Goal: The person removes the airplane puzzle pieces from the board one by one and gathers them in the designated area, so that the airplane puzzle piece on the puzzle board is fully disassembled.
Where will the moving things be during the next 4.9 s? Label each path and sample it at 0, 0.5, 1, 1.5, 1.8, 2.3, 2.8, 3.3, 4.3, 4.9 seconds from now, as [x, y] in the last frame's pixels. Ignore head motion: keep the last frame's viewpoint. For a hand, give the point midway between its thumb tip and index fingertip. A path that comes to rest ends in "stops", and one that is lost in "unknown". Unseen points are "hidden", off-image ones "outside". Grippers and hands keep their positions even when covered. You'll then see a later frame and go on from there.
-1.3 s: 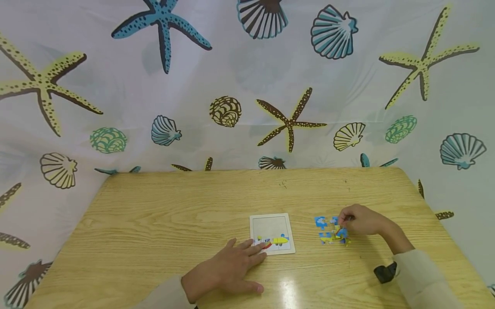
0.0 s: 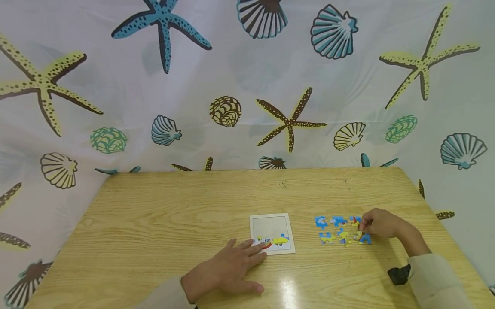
right hand: [338, 223] [338, 224] [334, 217] [312, 211] [296, 212] [271, 221] [257, 227] [247, 232] stops

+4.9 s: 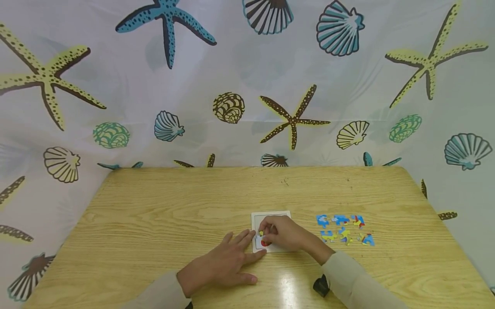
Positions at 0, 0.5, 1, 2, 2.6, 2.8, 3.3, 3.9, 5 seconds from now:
white corner puzzle piece with red airplane nose: [262, 241] [264, 241] [273, 236] [311, 242] [334, 247] [337, 251] [336, 257] [335, 259] [333, 260]
right hand: [248, 227] [249, 225] [258, 219] [292, 223] [312, 228] [314, 231] [314, 237] [311, 237] [286, 224]

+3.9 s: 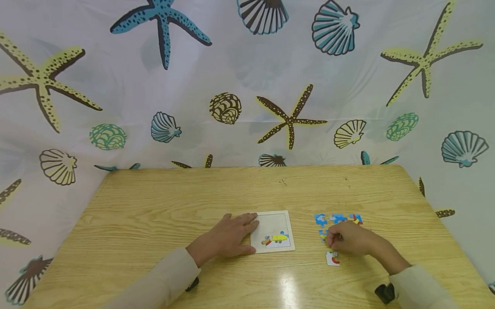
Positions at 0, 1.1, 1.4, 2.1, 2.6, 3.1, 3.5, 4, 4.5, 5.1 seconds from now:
right hand: [309, 237] [284, 223] [274, 220] [261, 224] [257, 231] [257, 234] [257, 234] [256, 233] [258, 227] [258, 228]

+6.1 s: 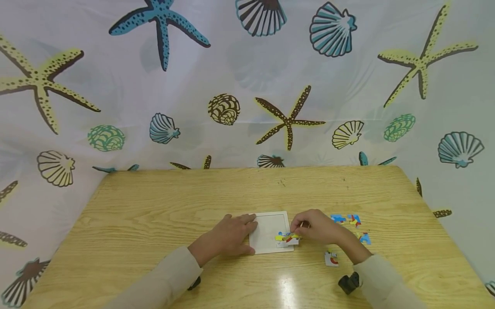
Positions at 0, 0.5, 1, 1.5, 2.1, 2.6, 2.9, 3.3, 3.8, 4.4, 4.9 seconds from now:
white edge puzzle piece with red and yellow fuselage: [292, 239] [310, 237] [323, 239] [338, 241] [348, 249] [350, 255] stops
right hand: [276, 225] [291, 223] [304, 223] [316, 224] [324, 231] [325, 237] [326, 238] [327, 239] [324, 233] [307, 227] [292, 226]

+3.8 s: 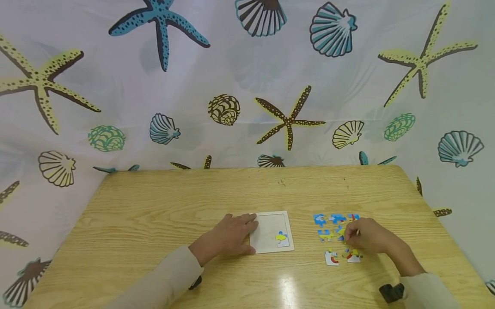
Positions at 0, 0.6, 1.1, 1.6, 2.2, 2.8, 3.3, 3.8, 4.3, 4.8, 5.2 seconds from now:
white corner puzzle piece with yellow wing: [282, 239] [282, 239] [282, 239] [282, 239] [282, 239] [282, 239] [281, 240] [281, 239] [283, 240] [292, 239] [302, 240]
right hand: [324, 232] [308, 227] [292, 225] [277, 223] [265, 228] [264, 231] [265, 231] [266, 225] [267, 224] [276, 222] [284, 223]

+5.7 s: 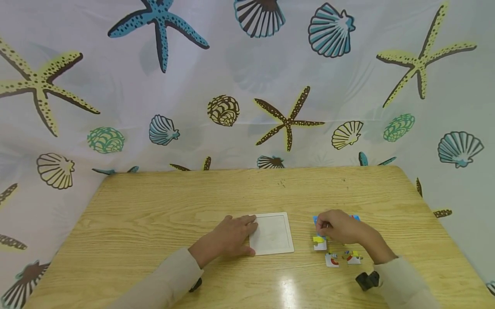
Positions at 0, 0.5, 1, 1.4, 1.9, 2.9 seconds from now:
white corner puzzle piece with yellow wing: [319, 243] [336, 244] [352, 249] [362, 252] [371, 255] [371, 255]
right hand: [299, 225] [313, 226] [326, 229] [334, 232] [342, 234] [343, 235]

